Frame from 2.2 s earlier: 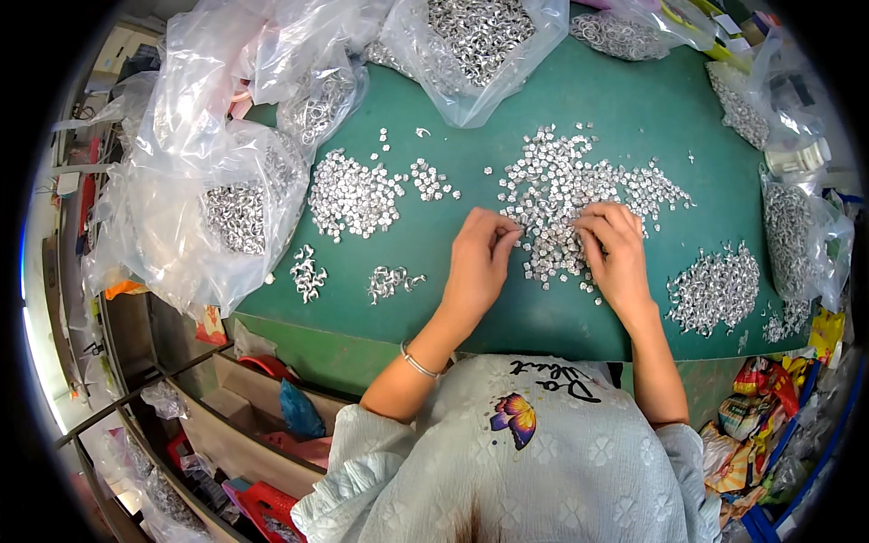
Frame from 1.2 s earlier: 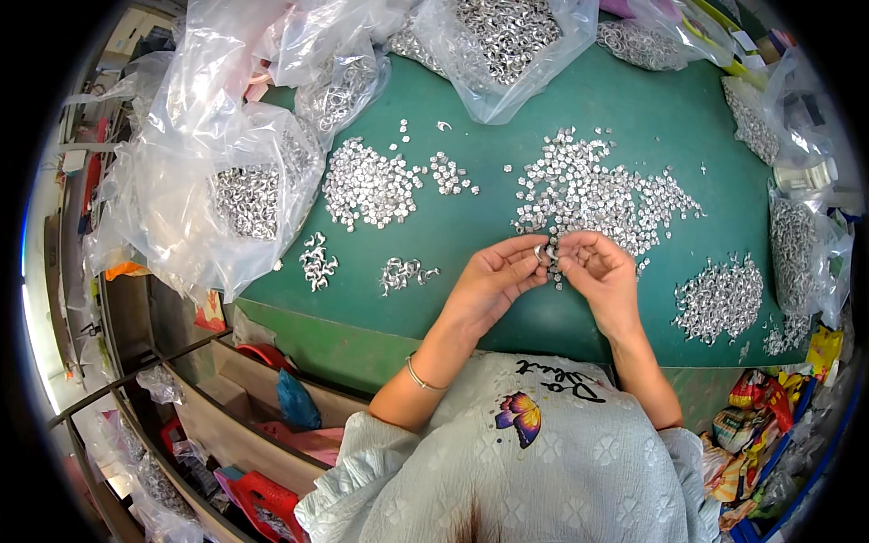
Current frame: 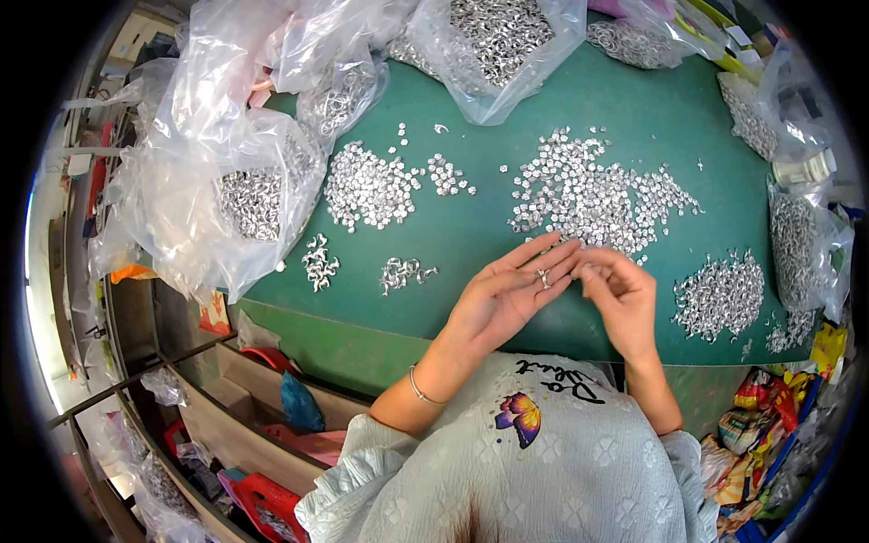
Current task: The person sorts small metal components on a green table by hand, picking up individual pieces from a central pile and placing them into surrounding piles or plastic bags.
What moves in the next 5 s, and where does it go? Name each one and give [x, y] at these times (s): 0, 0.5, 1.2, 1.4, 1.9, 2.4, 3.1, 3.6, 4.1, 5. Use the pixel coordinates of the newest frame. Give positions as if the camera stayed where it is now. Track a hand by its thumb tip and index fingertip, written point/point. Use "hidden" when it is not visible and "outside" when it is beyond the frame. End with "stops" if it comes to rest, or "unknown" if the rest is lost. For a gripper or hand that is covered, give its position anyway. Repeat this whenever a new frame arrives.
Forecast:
handful of curved silver metal clips: [543, 278] [541, 261] [538, 239] [537, 233] hidden hidden hidden hidden hidden hidden
left hand: [531, 259]/[559, 238] [530, 259]/[544, 253] [547, 201]/[548, 201] [540, 218]/[549, 215] [551, 216]/[553, 201] [550, 205]/[550, 203] [536, 182]/[531, 174] [589, 272]/[592, 258] [575, 294]/[580, 288] [425, 277]/[410, 282]
right hand: [580, 276]/[577, 260] [589, 229]/[594, 216] [590, 219]/[592, 208] [603, 222]/[603, 212] [597, 250]/[604, 245] [596, 251]/[592, 246] [618, 234]/[619, 236] [600, 253]/[590, 259] [649, 294]/[645, 292] [617, 174]/[617, 165]

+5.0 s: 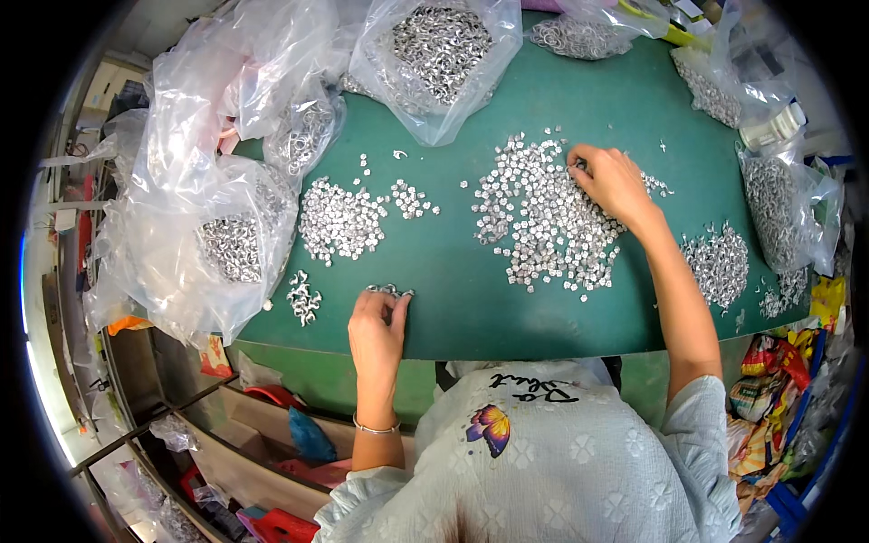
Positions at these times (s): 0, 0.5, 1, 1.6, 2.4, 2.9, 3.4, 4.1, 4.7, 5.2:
handful of curved silver metal clips: hidden hidden hidden hidden hidden [512, 274] [513, 275] [522, 280] [515, 299] [518, 301]
small silver metal clasp: hidden hidden hidden hidden hidden [538, 273] [541, 271] [549, 270] [548, 283] [548, 293]
left hand: [404, 299]/[390, 307] [415, 295]/[402, 300] [479, 280]/[469, 272] [472, 252]/[470, 238] [480, 236]/[479, 231] [531, 279]/[534, 269] [538, 280]/[537, 265] [547, 279]/[545, 266] [536, 302]/[536, 285] [547, 302]/[546, 287]
right hand: [578, 171]/[576, 162] [585, 177]/[585, 169] [581, 167]/[581, 164] [730, 252]/[731, 254] [722, 275]/[718, 273] [545, 270]/[544, 271] [547, 275]/[544, 268] [556, 270]/[553, 280] [547, 286]/[552, 288] [553, 292]/[553, 299]

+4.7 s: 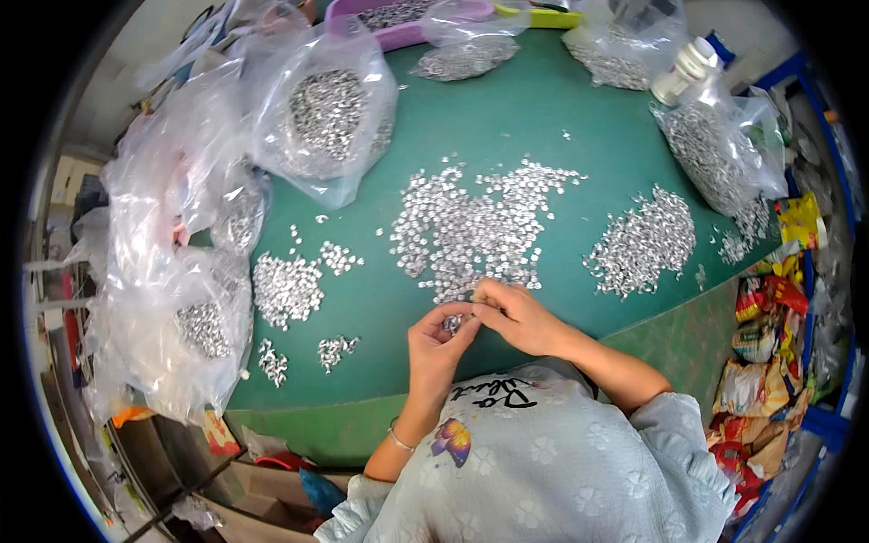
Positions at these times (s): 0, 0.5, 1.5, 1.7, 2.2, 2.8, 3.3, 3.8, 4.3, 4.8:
handful of curved silver metal clips: [452, 323] [452, 325] [454, 335] [453, 332] [460, 334] [464, 331] hidden hidden hidden [457, 351]
small silver metal clasp: [477, 302] [478, 311] [482, 317] [482, 317] [486, 323] [486, 320] [481, 314] [491, 326] [488, 323] [492, 332]
left hand: [472, 322]/[470, 306] [478, 320]/[475, 306] [481, 329]/[477, 314] [480, 328]/[477, 313] [485, 332]/[483, 317] [480, 331]/[484, 312] [477, 321]/[481, 311] [483, 333]/[493, 325] [481, 331]/[491, 332] [480, 340]/[483, 336]
right hand: [476, 305]/[484, 305] [482, 310]/[486, 315] [485, 312]/[485, 312] [486, 313]/[489, 311] [484, 316]/[491, 316] [485, 319]/[502, 322] [481, 316]/[490, 322] [489, 336]/[477, 319] [487, 330]/[482, 321] [487, 337]/[486, 323]

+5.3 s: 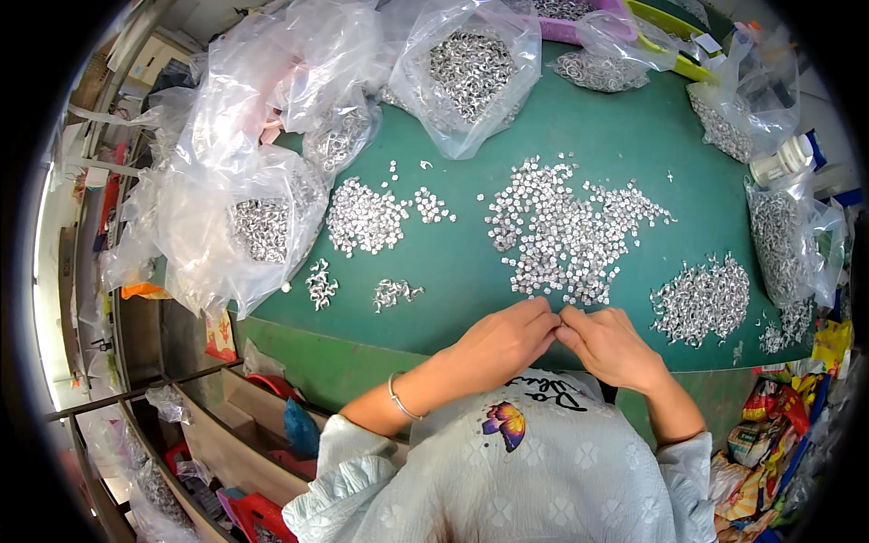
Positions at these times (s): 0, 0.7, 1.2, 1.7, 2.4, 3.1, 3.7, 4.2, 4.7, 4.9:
handful of curved silver metal clips: hidden hidden [542, 332] hidden hidden hidden hidden [607, 255] [623, 274] hidden
left hand: [549, 340]/[554, 327] [559, 348]/[561, 340] [567, 345]/[565, 347] [603, 279]/[601, 285] [604, 269]/[608, 267] [558, 261]/[566, 254] [524, 222]/[531, 214] [614, 232]/[627, 239] [622, 243]/[640, 257] [655, 264]/[663, 261]
right hand: [559, 331]/[570, 328] [566, 348]/[583, 339] [580, 352]/[589, 350] [609, 281]/[620, 285] [685, 254]/[687, 261] [719, 170]/[724, 178] [669, 226]/[676, 225] [671, 241]/[666, 250] [645, 270]/[646, 268] [705, 263]/[695, 254]

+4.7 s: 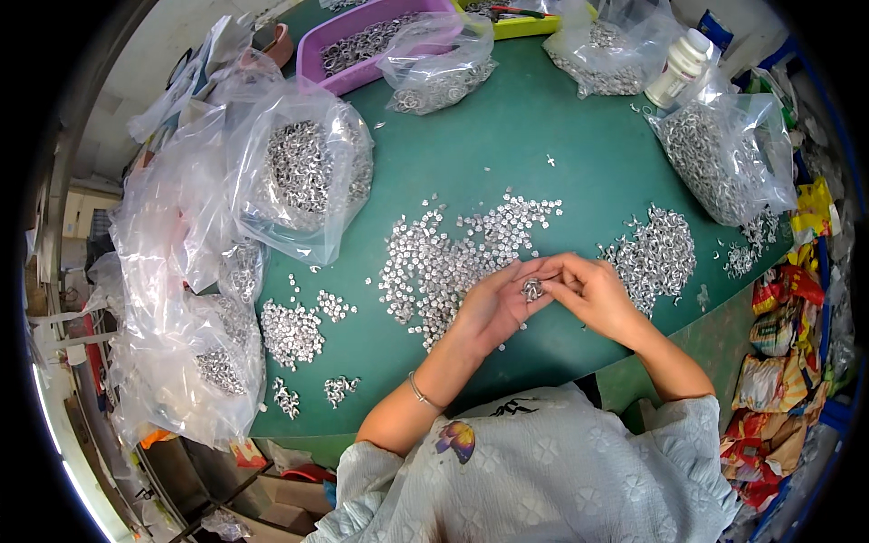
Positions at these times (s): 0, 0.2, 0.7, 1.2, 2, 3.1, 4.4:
left hand: [518, 261]/[546, 262] [564, 262]/[576, 251] [539, 246]/[546, 228] [507, 223]/[510, 210] [548, 239]/[548, 231] [500, 266]/[516, 232] [404, 253]/[396, 240]
right hand: [551, 279]/[553, 274] [617, 240]/[604, 234] [552, 214]/[549, 196] [554, 221]/[550, 208] [586, 248]/[588, 243] [581, 203]/[580, 195] [540, 259]/[531, 255]

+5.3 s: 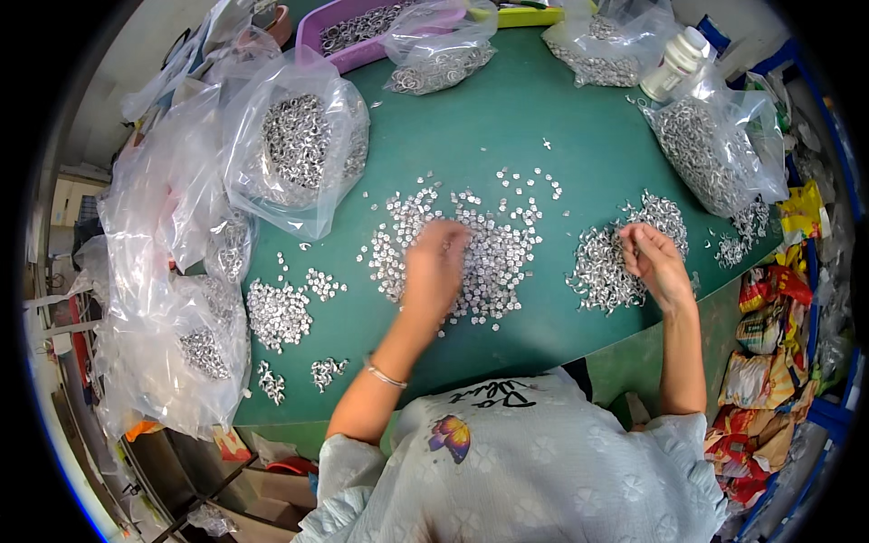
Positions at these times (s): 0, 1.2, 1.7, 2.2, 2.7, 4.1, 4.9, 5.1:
pile of round silver metal pieces: [464, 255] [464, 255] [443, 258] [439, 251] [441, 249] [453, 247] stops
left hand: [463, 238]/[464, 232] [489, 304]/[521, 309] [501, 325]/[470, 274] [450, 294]/[396, 257] [466, 301]/[413, 256] [457, 300]/[412, 261] [450, 321]/[417, 290] [382, 359]/[330, 350]
right hand: [637, 230]/[620, 232] [543, 314]/[520, 291] [572, 256]/[576, 223] [475, 222]/[478, 196] [480, 264]/[487, 249] [600, 253]/[599, 247] [522, 314]/[521, 266] [505, 315]/[502, 254]

